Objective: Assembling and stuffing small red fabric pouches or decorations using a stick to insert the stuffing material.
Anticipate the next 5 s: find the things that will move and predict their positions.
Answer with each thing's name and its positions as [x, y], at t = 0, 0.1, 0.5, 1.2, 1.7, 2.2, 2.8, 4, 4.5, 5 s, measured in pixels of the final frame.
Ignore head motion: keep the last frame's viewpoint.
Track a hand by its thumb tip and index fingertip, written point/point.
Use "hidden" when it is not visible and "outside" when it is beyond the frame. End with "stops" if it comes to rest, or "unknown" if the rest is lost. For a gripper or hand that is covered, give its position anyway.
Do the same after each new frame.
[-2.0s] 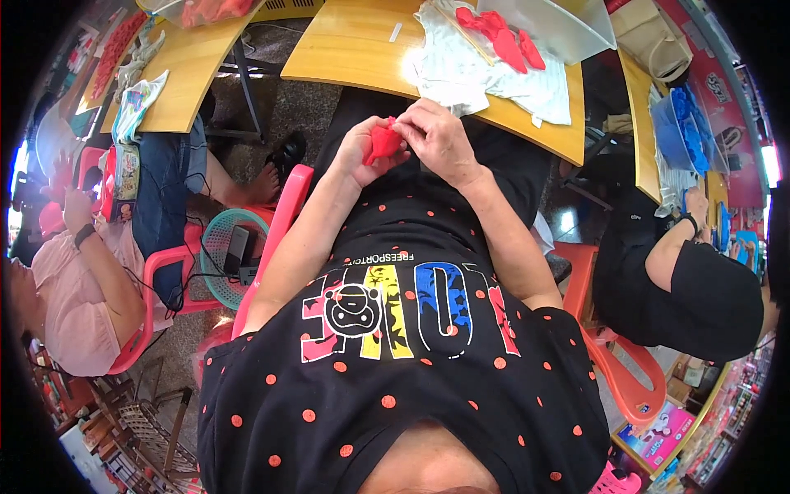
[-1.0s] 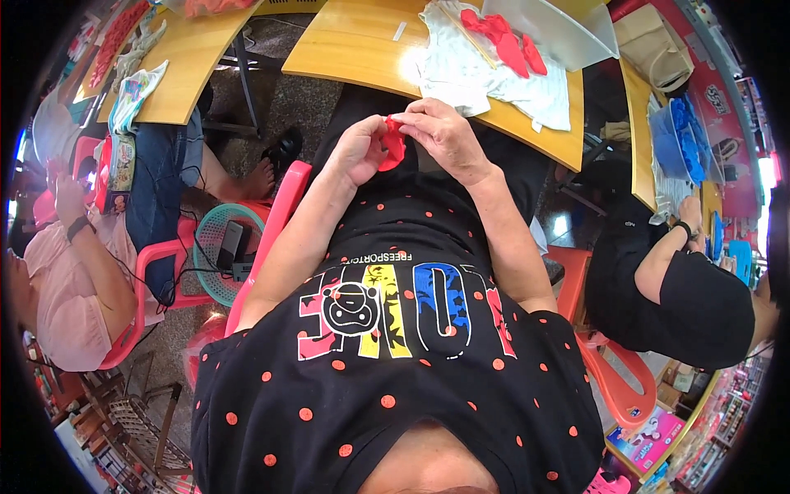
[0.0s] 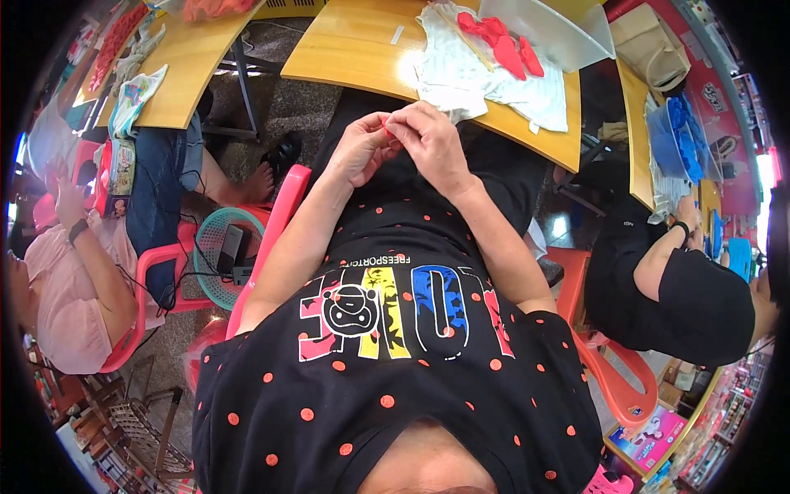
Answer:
small red fabric pouch: [385, 123] [384, 122] [381, 114] [384, 117] [368, 114] [377, 117] [373, 117] [392, 112] [389, 106] [400, 107]
left hand: [396, 126]/[399, 123] [401, 128]/[400, 122] [385, 116]/[386, 105] [390, 124]/[391, 112] [377, 109]/[380, 100] [387, 112]/[387, 106] [375, 112]/[390, 101] [391, 121]/[401, 112] [391, 112]/[399, 107] [390, 107]/[388, 117]
right hand: [395, 126]/[396, 121] [392, 132]/[393, 125] [377, 138]/[381, 130] [369, 146]/[372, 139] [383, 131]/[375, 123] [397, 127]/[397, 118] [387, 138]/[387, 130] [407, 114]/[404, 113] [408, 117]/[411, 109] [415, 114]/[413, 113]

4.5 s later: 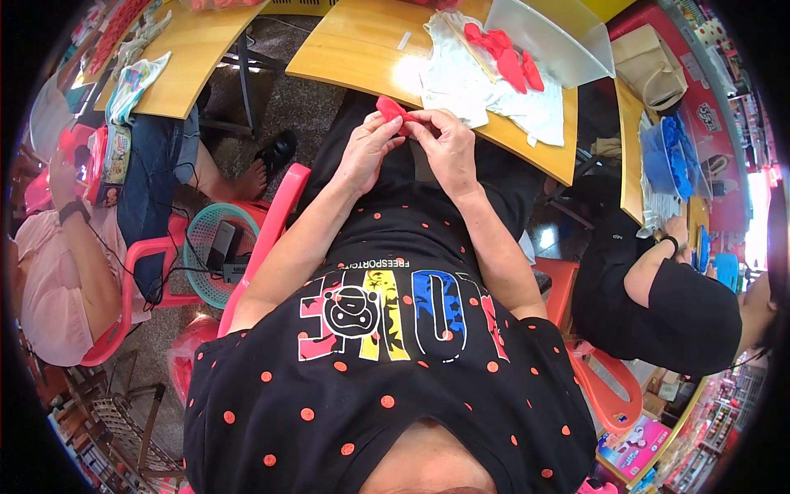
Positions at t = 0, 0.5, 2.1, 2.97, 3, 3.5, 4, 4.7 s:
small red fabric pouch: [393, 111] [403, 114] [410, 138] [400, 127] [400, 126] [399, 132] [396, 121] [413, 123]
left hand: [394, 118]/[402, 113] [393, 113]/[390, 122] [394, 125]/[404, 129] [409, 141]/[412, 135] [408, 140]/[411, 134] [393, 133]/[407, 135] [391, 125]/[405, 136] [373, 92]/[402, 106]
right hand: [412, 124]/[415, 116] [417, 121]/[415, 120] [425, 111]/[416, 115] [417, 132]/[413, 137] [416, 132]/[413, 137] [410, 126]/[405, 130] [417, 117]/[410, 122] [447, 108]/[436, 117]

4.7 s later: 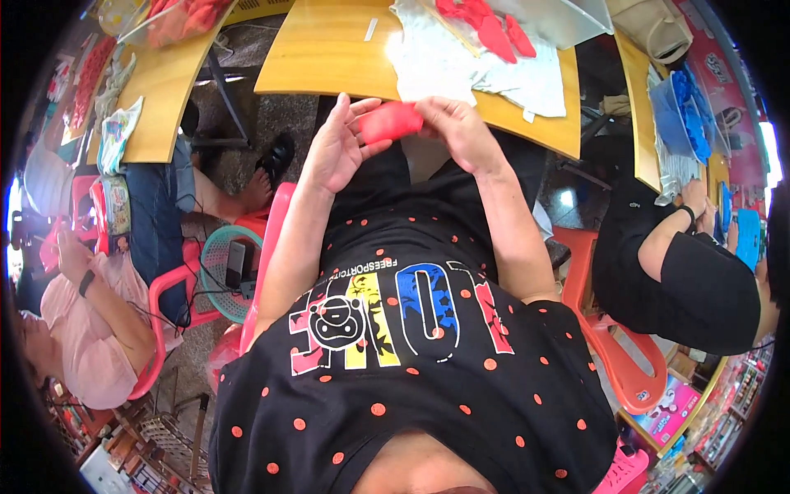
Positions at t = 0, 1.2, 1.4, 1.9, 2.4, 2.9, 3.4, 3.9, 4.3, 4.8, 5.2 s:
small red fabric pouch: [390, 122] [358, 61] [361, 55] [383, 60] [377, 62] [381, 55] [381, 58] [373, 59] [377, 71] [370, 71] [372, 77]
thin wooden stick: [449, 26] [411, 67] [416, 78] [415, 90] [415, 93] [410, 92] [409, 90] [411, 87] [403, 95] stops
left hand: [342, 97]/[378, 104] [347, 38]/[361, 47] [352, 35]/[363, 44] [394, 54]/[383, 50] [373, 53]/[375, 49] [377, 50]/[387, 53] [377, 51]/[388, 55] [368, 52]/[384, 54] [375, 61]/[391, 67] [355, 51]/[365, 54] [360, 63]/[364, 71]
right hand: [423, 102]/[413, 113] [463, 108]/[456, 106] [465, 115]/[460, 110] [445, 118]/[438, 116] [447, 120]/[441, 117] [436, 119]/[428, 119] [436, 116]/[425, 119] [438, 114]/[427, 116] [419, 120]/[408, 125] [422, 115]/[412, 121] [423, 110]/[425, 111]

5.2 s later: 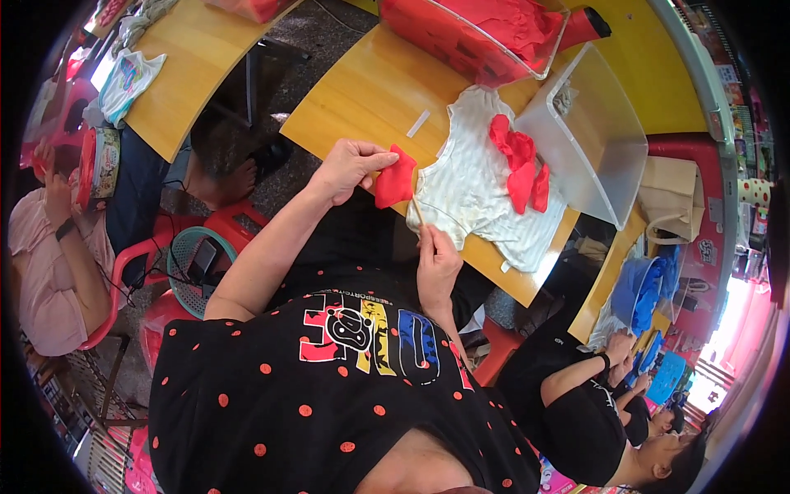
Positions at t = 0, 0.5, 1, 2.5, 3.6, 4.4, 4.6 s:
left hand: [392, 158]/[392, 165] [391, 153]/[396, 156] [394, 160]/[396, 166] [392, 150]/[403, 155] [402, 152]/[412, 156] stops
right hand: [424, 230]/[425, 227] [421, 235]/[414, 232] [414, 238]/[401, 240] stops

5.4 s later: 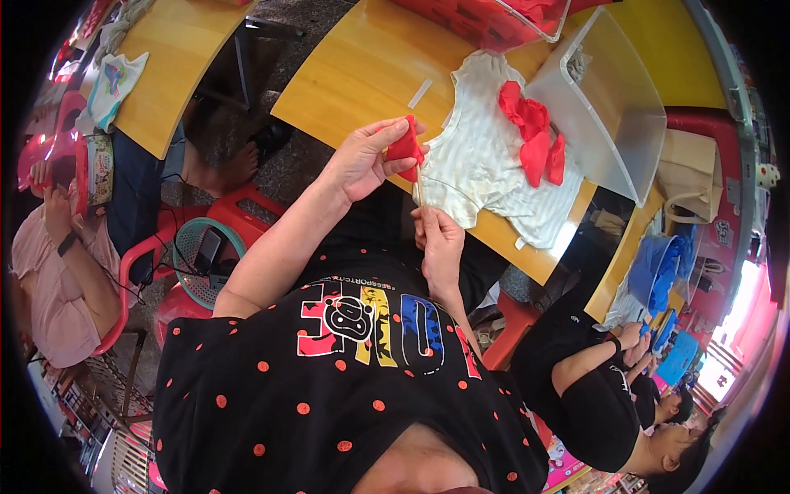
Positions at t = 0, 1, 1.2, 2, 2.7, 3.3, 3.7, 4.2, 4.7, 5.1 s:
small red fabric pouch: [406, 148] [411, 152] [411, 157] [402, 170] [421, 150] [422, 158] [414, 159] [412, 168] [409, 175] [406, 147]
thin wooden stick: [420, 190] [425, 195] [427, 197] [418, 209] [430, 193] [420, 199] [429, 203] [436, 206] [435, 208] [411, 196]
left hand: [398, 120]/[413, 123] [400, 124]/[408, 122] [403, 131]/[406, 126] [414, 175]/[420, 143] [408, 144]/[413, 128] [407, 145]/[419, 142] [411, 152]/[410, 134] [413, 162]/[408, 135] [411, 175]/[411, 155] [386, 132]/[384, 128]
right hand: [427, 207]/[413, 214] [434, 210]/[419, 220] [438, 217]/[423, 226] [428, 223]/[417, 233] [440, 211]/[445, 208] [428, 218]/[413, 222] [442, 224]/[444, 219] [449, 223]/[454, 217] [445, 222]/[453, 218] [426, 225]/[420, 227]

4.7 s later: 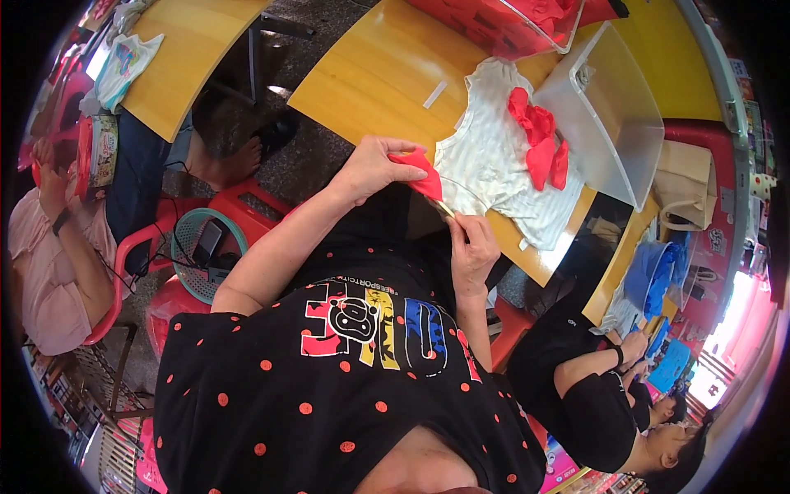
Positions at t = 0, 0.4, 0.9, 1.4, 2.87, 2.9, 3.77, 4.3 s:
small red fabric pouch: [420, 173] [419, 145] [416, 140] [414, 169] [419, 152] [419, 150] [410, 149] [411, 149]
thin wooden stick: [443, 206] [420, 194] [430, 191] [430, 208] [428, 191] stops
left hand: [422, 173]/[422, 154] [401, 130]/[399, 126] [393, 128]/[390, 129] [405, 145]/[404, 146] [412, 137]/[414, 143] [412, 137]/[414, 143] [405, 133]/[408, 136] [407, 126]/[415, 126]
right hand: [453, 221]/[460, 217] [433, 223]/[427, 225] [440, 223]/[431, 224] [440, 222]/[444, 217] [437, 209]/[425, 210] stops

